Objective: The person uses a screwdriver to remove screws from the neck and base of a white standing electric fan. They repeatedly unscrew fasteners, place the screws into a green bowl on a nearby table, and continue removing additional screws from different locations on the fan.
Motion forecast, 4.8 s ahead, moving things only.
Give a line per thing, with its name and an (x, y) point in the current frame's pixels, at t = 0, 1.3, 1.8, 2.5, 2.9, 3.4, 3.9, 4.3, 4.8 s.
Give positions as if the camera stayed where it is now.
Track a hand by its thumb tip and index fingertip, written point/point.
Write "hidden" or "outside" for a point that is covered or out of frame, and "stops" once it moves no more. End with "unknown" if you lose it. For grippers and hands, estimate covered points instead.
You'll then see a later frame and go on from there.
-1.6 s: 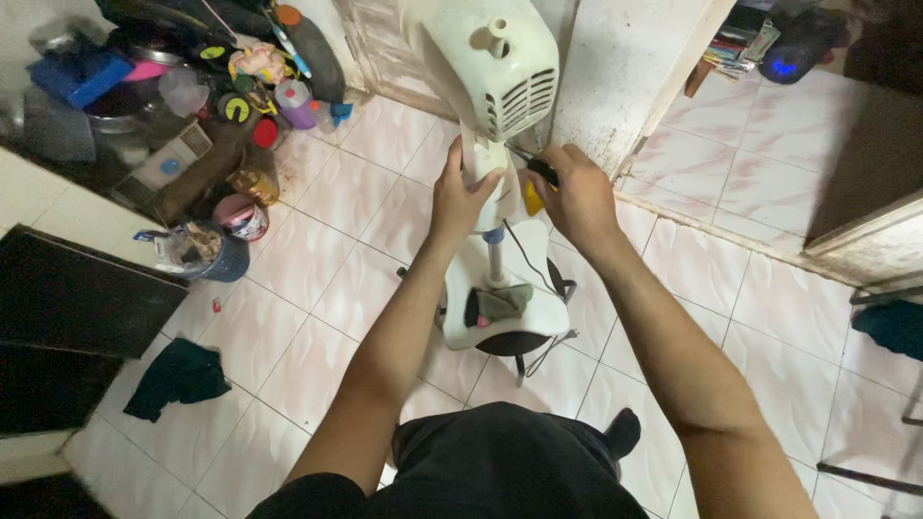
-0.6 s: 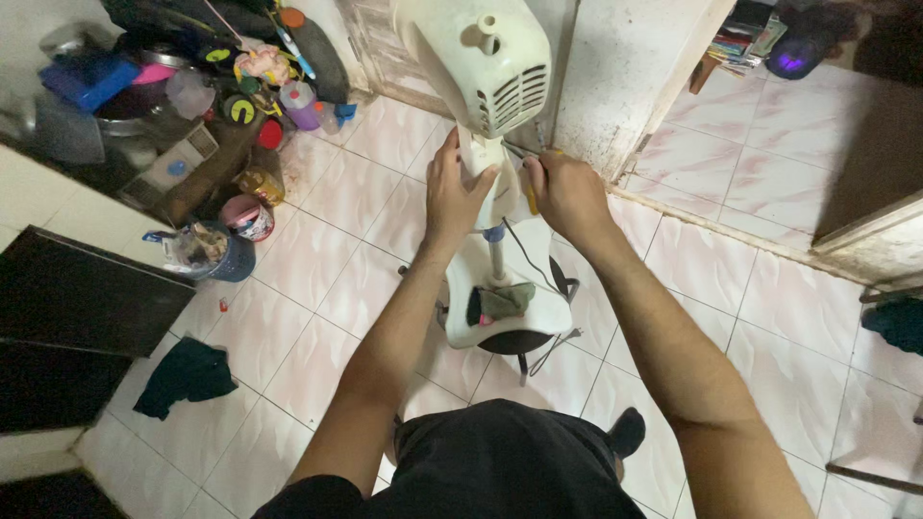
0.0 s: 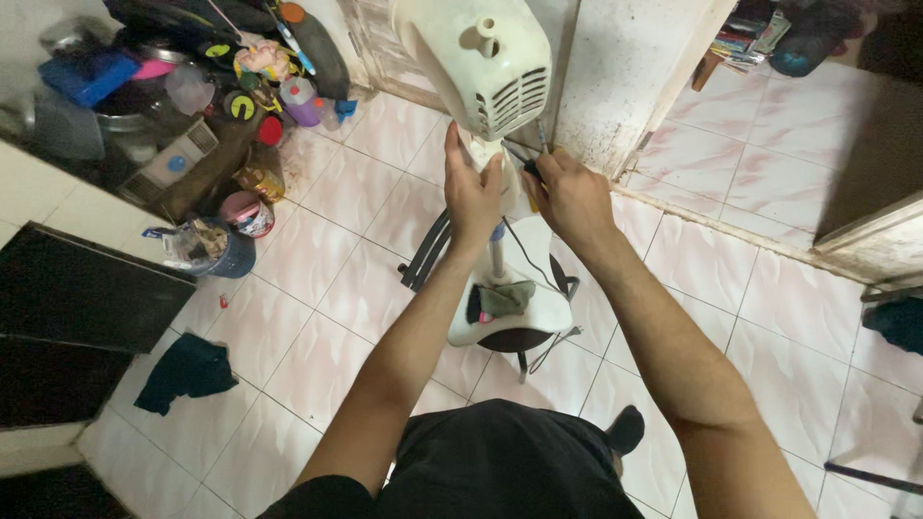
black-handled screwdriver: (531, 167) (535, 178) (581, 247) (774, 391) outside outside outside outside outside
small metal screw: hidden (509, 151) (558, 211) hidden hidden hidden hidden hidden hidden
left hand: (498, 157)/(453, 120) (496, 152)/(515, 147) (543, 196)/(546, 196) (659, 307)/(654, 302) (831, 352)/(831, 359) outside outside outside outside
right hand: (524, 178)/(542, 175) (530, 191)/(546, 186) (576, 253)/(570, 255) (778, 406)/(785, 389) outside outside outside outside outside

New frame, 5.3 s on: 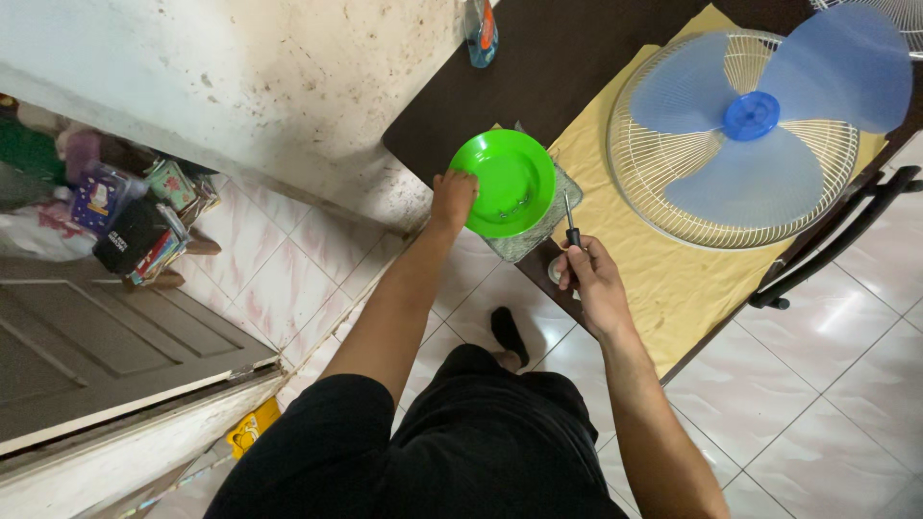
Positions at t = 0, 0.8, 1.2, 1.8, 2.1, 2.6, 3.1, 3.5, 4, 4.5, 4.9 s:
black-handled screwdriver: (573, 235) (583, 326) outside outside outside outside outside outside outside outside outside
left hand: (474, 191)/(474, 190) (405, 364)/(398, 350) outside outside outside outside outside outside outside outside outside
right hand: (573, 247)/(563, 245) (583, 330)/(568, 328) outside/(488, 506) outside outside outside outside outside outside outside outside

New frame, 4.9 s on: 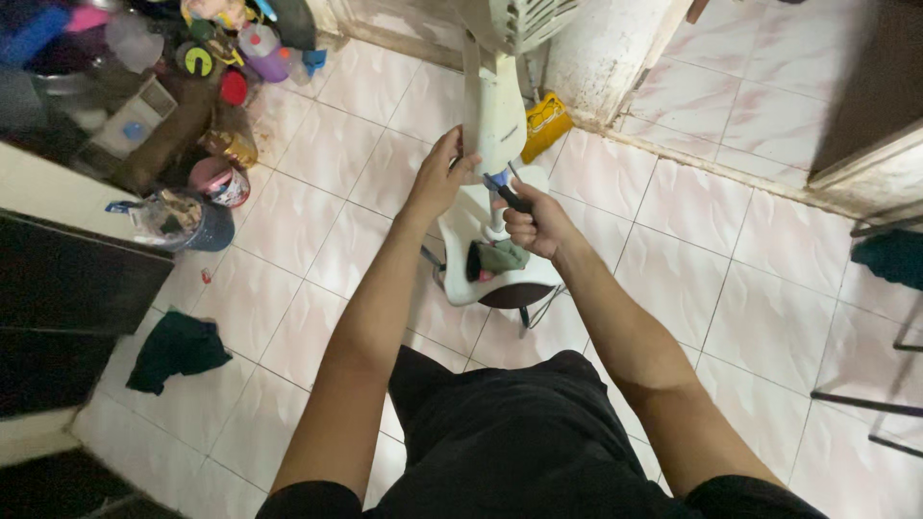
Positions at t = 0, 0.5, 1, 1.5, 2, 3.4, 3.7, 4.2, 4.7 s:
right hand: (497, 197)/(502, 195) (500, 193)/(501, 196) (503, 201)/(511, 199) (509, 195)/(520, 206) (511, 193)/(511, 212) (512, 196)/(515, 192) (510, 195)/(521, 191) (499, 210)/(519, 198) (503, 204)/(515, 205)

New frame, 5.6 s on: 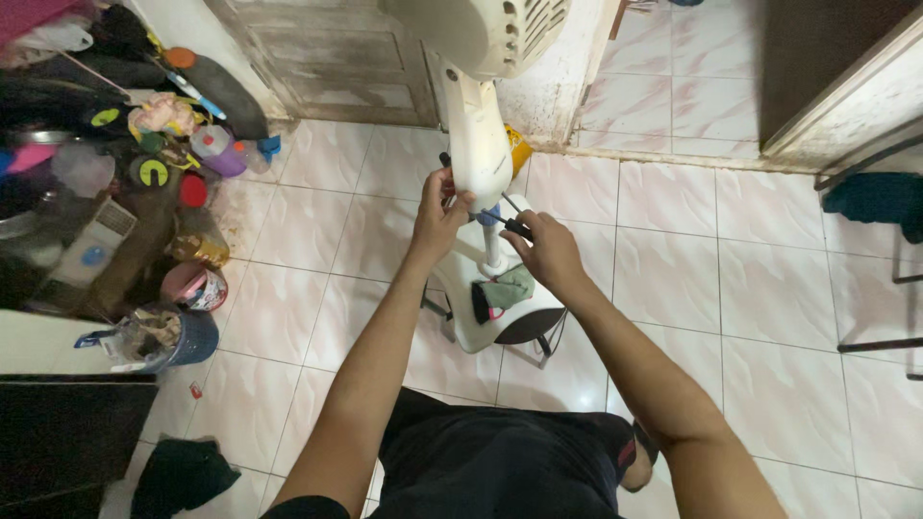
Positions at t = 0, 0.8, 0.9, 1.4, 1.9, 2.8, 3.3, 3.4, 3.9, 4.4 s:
left hand: (473, 195)/(459, 170) (473, 195)/(459, 172) (474, 195)/(459, 172) (474, 196)/(458, 172) (474, 195)/(458, 171) (473, 245)/(476, 235) (483, 228)/(493, 225) (481, 227)/(493, 224) (471, 218)/(488, 225) (468, 216)/(484, 221)
right hand: (504, 234)/(517, 226) (509, 224)/(531, 235) (515, 222)/(521, 240) (522, 202)/(512, 244) (513, 238)/(522, 228) (557, 198)/(540, 198) (517, 248)/(487, 224) (509, 238)/(505, 206) (510, 243)/(519, 234) (506, 241)/(517, 235)

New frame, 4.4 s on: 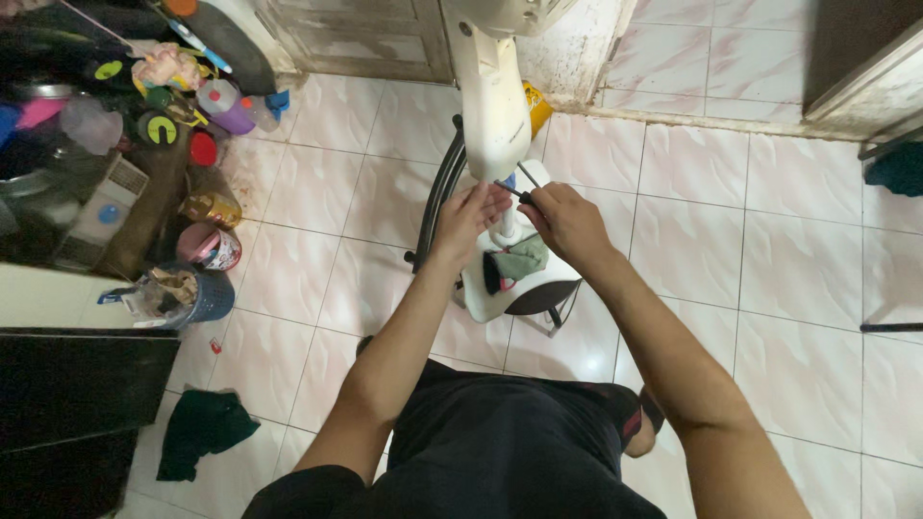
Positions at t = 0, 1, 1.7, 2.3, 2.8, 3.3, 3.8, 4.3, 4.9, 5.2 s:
left hand: (482, 183)/(499, 188) (490, 181)/(472, 151) (491, 181)/(473, 152) (492, 181)/(473, 152) (501, 187)/(470, 150) (502, 191)/(470, 150) (492, 181)/(473, 153) (494, 182)/(471, 152) (502, 187)/(473, 152) (502, 189)/(473, 148)
right hand: (521, 211)/(533, 205) (528, 192)/(521, 218) (532, 205)/(535, 206) (527, 188)/(529, 200) (521, 210)/(528, 199) (525, 214)/(530, 204) (523, 191)/(521, 220) (525, 207)/(531, 195) (514, 208)/(530, 205) (517, 207)/(532, 204)

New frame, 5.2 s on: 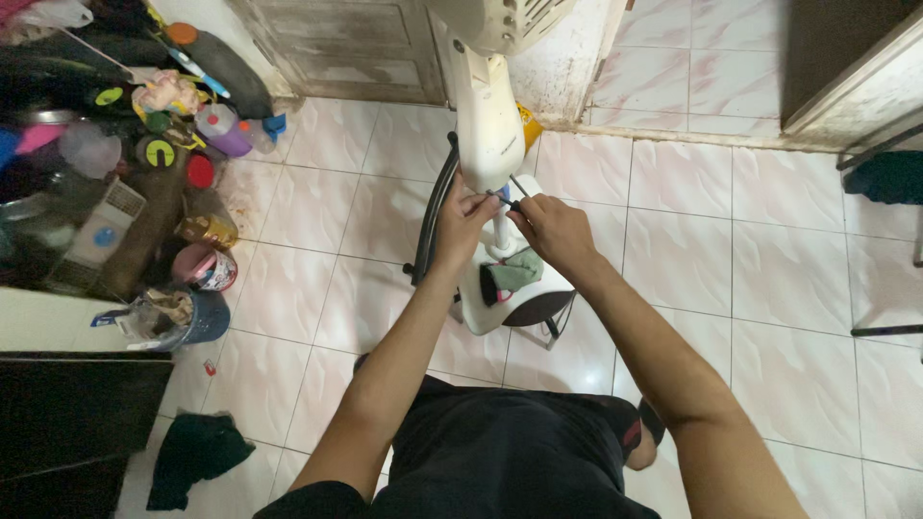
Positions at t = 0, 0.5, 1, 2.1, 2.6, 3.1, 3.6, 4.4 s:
black-handled screwdriver: (516, 206) (517, 210) (519, 219) (637, 291) outside outside outside outside
left hand: (496, 200)/(467, 160) (495, 203)/(466, 161) (488, 200)/(462, 163) (564, 274)/(569, 274) (780, 257)/(769, 284) outside outside outside
right hand: (510, 217)/(525, 214) (511, 219)/(527, 216) (512, 228)/(527, 223) (645, 306)/(640, 301) outside outside outside outside

